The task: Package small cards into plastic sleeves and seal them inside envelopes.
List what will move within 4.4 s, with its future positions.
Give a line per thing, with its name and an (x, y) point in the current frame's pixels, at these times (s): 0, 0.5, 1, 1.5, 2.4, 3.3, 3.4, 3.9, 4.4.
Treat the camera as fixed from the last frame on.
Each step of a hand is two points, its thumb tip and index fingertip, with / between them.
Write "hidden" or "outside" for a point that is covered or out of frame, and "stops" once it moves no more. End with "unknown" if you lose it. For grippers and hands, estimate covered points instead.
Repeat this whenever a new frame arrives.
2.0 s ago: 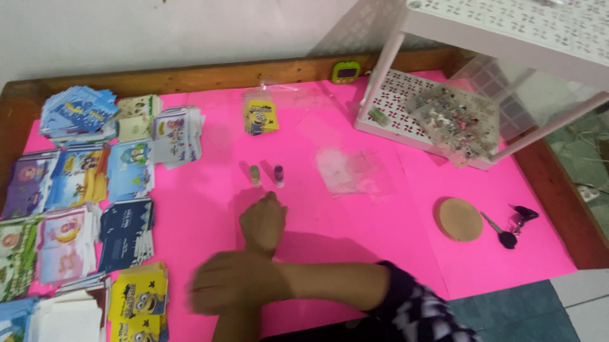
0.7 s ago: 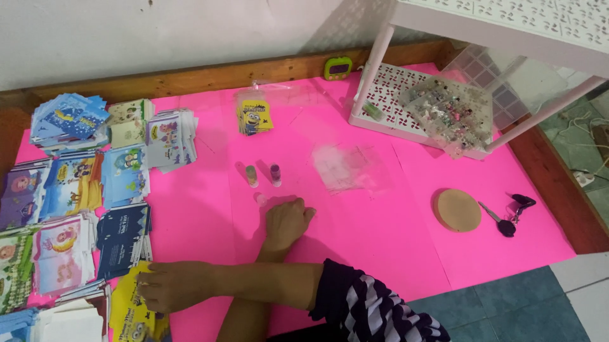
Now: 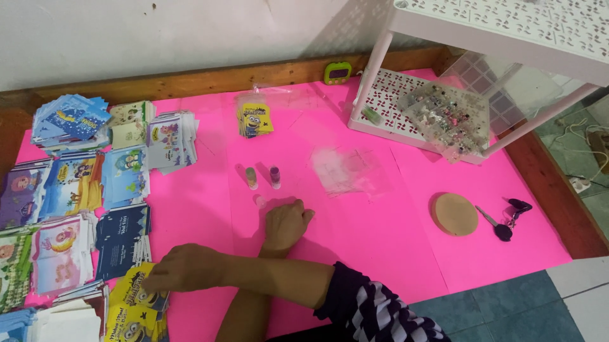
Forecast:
yellow Minion envelope card: (145, 288) (297, 188) (310, 194) (308, 211) (313, 199) stops
green glue stick: (251, 178) (251, 178) (251, 178) (251, 178) (234, 176) (286, 206) (289, 207) (293, 212) (295, 208)
left hand: (308, 209)/(297, 219) (296, 208)/(294, 209) (293, 201)/(289, 188) (296, 200)/(297, 189) (235, 186)/(227, 179) (288, 219)/(284, 196) (290, 221)/(288, 201) (292, 225)/(297, 210) (291, 222)/(299, 205)
right hand: (160, 286)/(146, 285) (313, 190)/(318, 173) (320, 194)/(326, 176) (313, 212)/(312, 209) (304, 213)/(299, 201) stops

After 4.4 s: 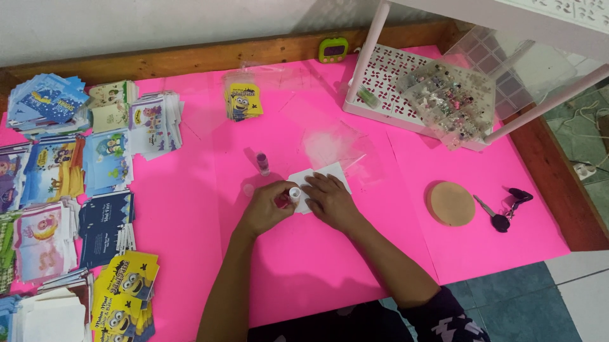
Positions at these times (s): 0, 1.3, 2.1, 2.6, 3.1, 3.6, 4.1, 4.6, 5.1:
green glue stick: (295, 196) (288, 187) (319, 198) (316, 202) (308, 205) (294, 198) (217, 169) (235, 168) (236, 169)
left hand: (291, 208)/(300, 192) (283, 190)/(292, 179) (317, 207)/(324, 192) (311, 211)/(320, 197) (302, 213)/(313, 199) (288, 207)/(290, 177) (226, 171)/(218, 156) (244, 174)/(236, 170) (236, 182)/(233, 166)
right hand: (308, 200)/(303, 189) (325, 193)/(306, 182) (327, 195)/(316, 183) (326, 195)/(316, 183) (326, 194)/(317, 184) (327, 194)/(316, 184) (328, 191)/(316, 186) (320, 189)/(315, 188) (309, 211)/(309, 198)

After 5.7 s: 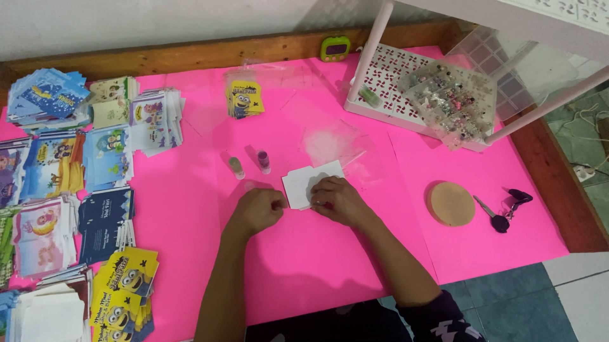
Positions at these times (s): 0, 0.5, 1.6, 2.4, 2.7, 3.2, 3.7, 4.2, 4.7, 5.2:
left hand: (278, 211)/(283, 211) (278, 202)/(286, 200) (286, 198)/(296, 202) (291, 196)/(292, 185) (294, 199)/(293, 184) (294, 202)/(294, 186) (300, 196)/(293, 176) (304, 201)/(296, 183) (300, 202)/(296, 180) (294, 202)/(295, 180)
right hand: (312, 207)/(311, 202) (310, 208)/(305, 201) (311, 208)/(303, 201) (310, 209)/(303, 203) (310, 208)/(303, 202) (311, 208)/(312, 204) (311, 206)/(314, 205) (311, 199)/(310, 199) (312, 200)/(309, 194) (322, 200)/(315, 191)

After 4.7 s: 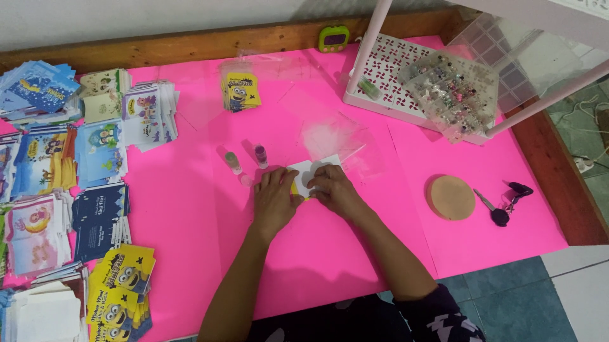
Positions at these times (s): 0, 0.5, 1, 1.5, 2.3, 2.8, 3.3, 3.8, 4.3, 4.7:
yellow Minion envelope card: (313, 177) (313, 179) (318, 182) (318, 188) (319, 192) (320, 195) (316, 206) stops
left hand: (300, 196)/(296, 174) (295, 197)/(295, 174) (291, 198)/(298, 176) (291, 199)/(304, 172) (285, 203)/(307, 174) (289, 194)/(309, 174) (291, 197)/(310, 171) (299, 218)/(299, 208) (306, 233)/(305, 221) (307, 231)/(306, 222)
right hand: (312, 194)/(310, 188) (322, 194)/(315, 185) (340, 174)/(333, 165) (309, 207)/(306, 204) (318, 221)/(321, 213) (324, 206)/(322, 190) (322, 203)/(317, 192) (316, 210)/(315, 185) (307, 209)/(305, 185) (307, 212)/(301, 189)

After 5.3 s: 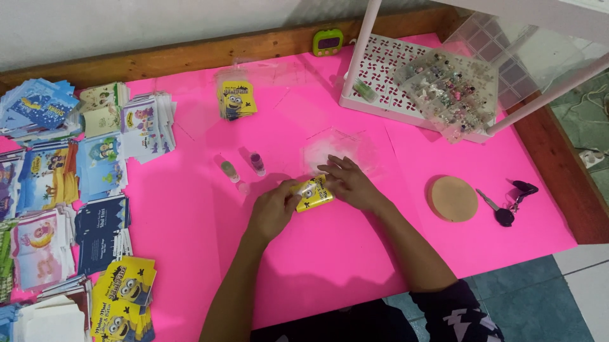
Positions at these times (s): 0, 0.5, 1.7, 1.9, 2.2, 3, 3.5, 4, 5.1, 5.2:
yellow Minion envelope card: (313, 193) (313, 193) (303, 189) (297, 183) (298, 182) (304, 178) (292, 164) (278, 163) (310, 189) (312, 190)
left hand: (297, 199)/(297, 185) (316, 212)/(316, 214) (299, 191)/(296, 184) (292, 187)/(294, 170) (296, 184)/(299, 180) (310, 185)/(304, 179) (294, 179)/(295, 172) (289, 199)/(283, 171) (305, 196)/(303, 199) (305, 196)/(304, 199)
right hand: (327, 185)/(319, 170) (325, 190)/(318, 175) (333, 182)/(338, 164) (336, 181)/(335, 173) (341, 175)/(338, 166) (348, 163)/(352, 161) (351, 170)/(352, 162) (350, 170)/(355, 159) (370, 163)/(331, 189) (352, 178)/(328, 193)

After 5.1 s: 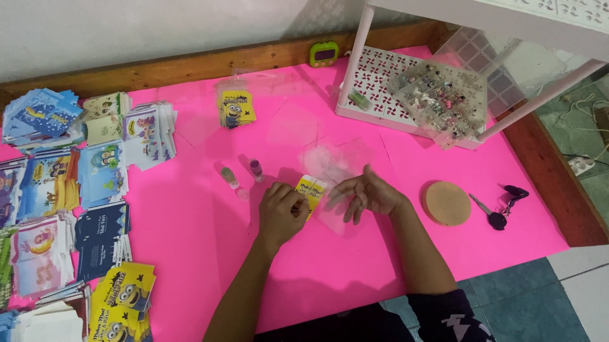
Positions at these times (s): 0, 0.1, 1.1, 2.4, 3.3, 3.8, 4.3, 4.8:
yellow Minion envelope card: (308, 194) (309, 194) (285, 180) (303, 205) (302, 195) (307, 196) (311, 206) (315, 201)
single clear plastic sleeve: (332, 210) (329, 205) (319, 205) (340, 231) (327, 218) (320, 220) (320, 220) (319, 214)
left hand: (303, 200)/(301, 203) (304, 201)/(302, 204) (287, 192)/(258, 169) (293, 195)/(291, 202) (289, 192)/(293, 176) (286, 187)/(288, 178) (293, 195)/(298, 188) (299, 194)/(296, 187)
right hand: (366, 167)/(328, 193) (349, 182)/(325, 198) (319, 198)/(317, 191) (321, 205)/(319, 206) (319, 204)/(315, 195) (314, 203)/(311, 196) (310, 205)/(308, 199) (312, 197)/(310, 197)

